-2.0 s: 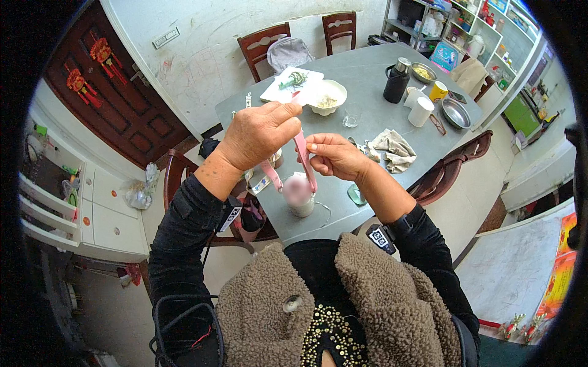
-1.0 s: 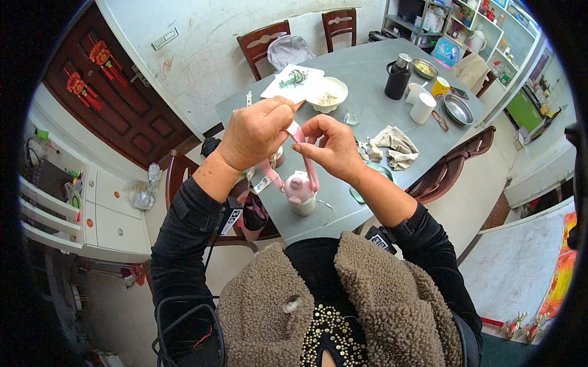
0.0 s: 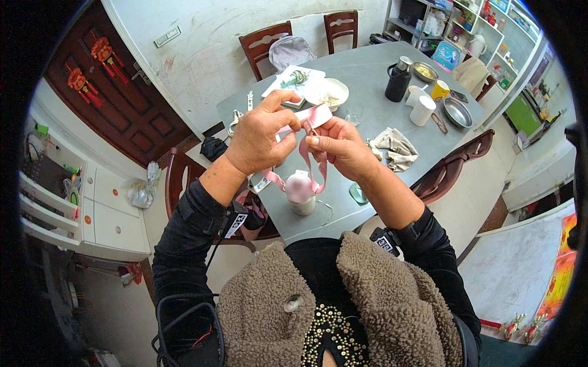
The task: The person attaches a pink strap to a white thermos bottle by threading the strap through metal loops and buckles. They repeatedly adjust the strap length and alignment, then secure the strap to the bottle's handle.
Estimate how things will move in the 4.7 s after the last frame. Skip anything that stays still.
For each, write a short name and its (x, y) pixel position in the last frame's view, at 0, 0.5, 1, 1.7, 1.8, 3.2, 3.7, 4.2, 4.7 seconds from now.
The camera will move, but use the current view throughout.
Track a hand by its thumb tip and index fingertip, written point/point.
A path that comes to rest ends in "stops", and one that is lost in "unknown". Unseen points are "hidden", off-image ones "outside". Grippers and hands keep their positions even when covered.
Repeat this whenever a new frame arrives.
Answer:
pink strap with metal buckle: (312, 119) (320, 125) (320, 133) (316, 142) (314, 142) (295, 104) (296, 108) (287, 109) (283, 113)
left hand: (295, 132)/(294, 127) (314, 152)/(300, 145) (310, 163)/(298, 160) (285, 187)/(283, 180) (285, 190)/(282, 182) (273, 69)/(280, 64) (271, 77)/(283, 70) (261, 75)/(273, 65) (255, 75)/(267, 63)
right hand: (312, 140)/(303, 126) (310, 149)/(306, 123) (319, 146)/(312, 127) (341, 130)/(327, 118) (342, 129)/(329, 115) (315, 161)/(305, 154) (324, 165)/(323, 161) (321, 181)/(318, 176) (326, 209)/(320, 193)

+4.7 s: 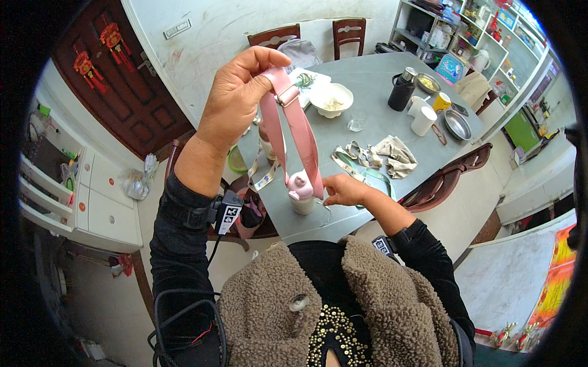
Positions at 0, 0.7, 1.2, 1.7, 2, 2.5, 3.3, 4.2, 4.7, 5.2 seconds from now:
pink strap with metal buckle: (293, 112) (281, 111) (280, 110) (275, 111) (276, 113) (290, 114) (292, 118) (283, 114) (281, 116) (280, 123)
left hand: (275, 71)/(287, 61) (258, 69)/(267, 59) (254, 66)/(263, 56) (251, 67)/(259, 57) (252, 70)/(261, 60) (263, 76)/(272, 65) (268, 79)/(277, 68) (256, 76)/(266, 65) (251, 79)/(262, 65) (256, 75)/(281, 72)
right hand: (326, 210)/(321, 194) (317, 201)/(322, 197) (337, 201)/(330, 189) (320, 203)/(325, 196) (320, 199)/(326, 196) (325, 194)/(329, 195) (318, 195)/(323, 193) (322, 187)/(320, 185) (316, 188)/(318, 186) (318, 186)/(317, 180)

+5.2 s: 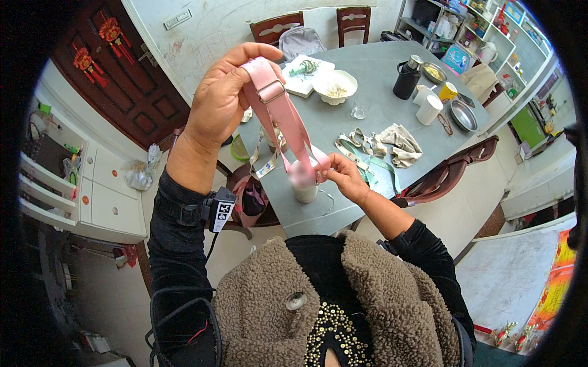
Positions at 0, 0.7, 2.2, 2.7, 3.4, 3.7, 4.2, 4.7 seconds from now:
pink strap with metal buckle: (279, 108) (300, 106) (296, 126) (295, 127) (295, 129) (290, 129) (286, 130) (281, 130)
left hand: (251, 58)/(278, 55) (266, 69)/(294, 80) (297, 109)/(300, 111) (297, 109)/(300, 108) (295, 110)/(299, 111) (289, 109)/(292, 109) (283, 110)/(287, 110) (279, 112)/(281, 113)
right hand: (320, 173)/(319, 167) (309, 136)/(299, 145) (316, 169)/(311, 165) (318, 175)/(320, 176) (320, 173)/(318, 175) (323, 174)/(319, 174) (326, 175)/(321, 175) (326, 179)/(328, 177)

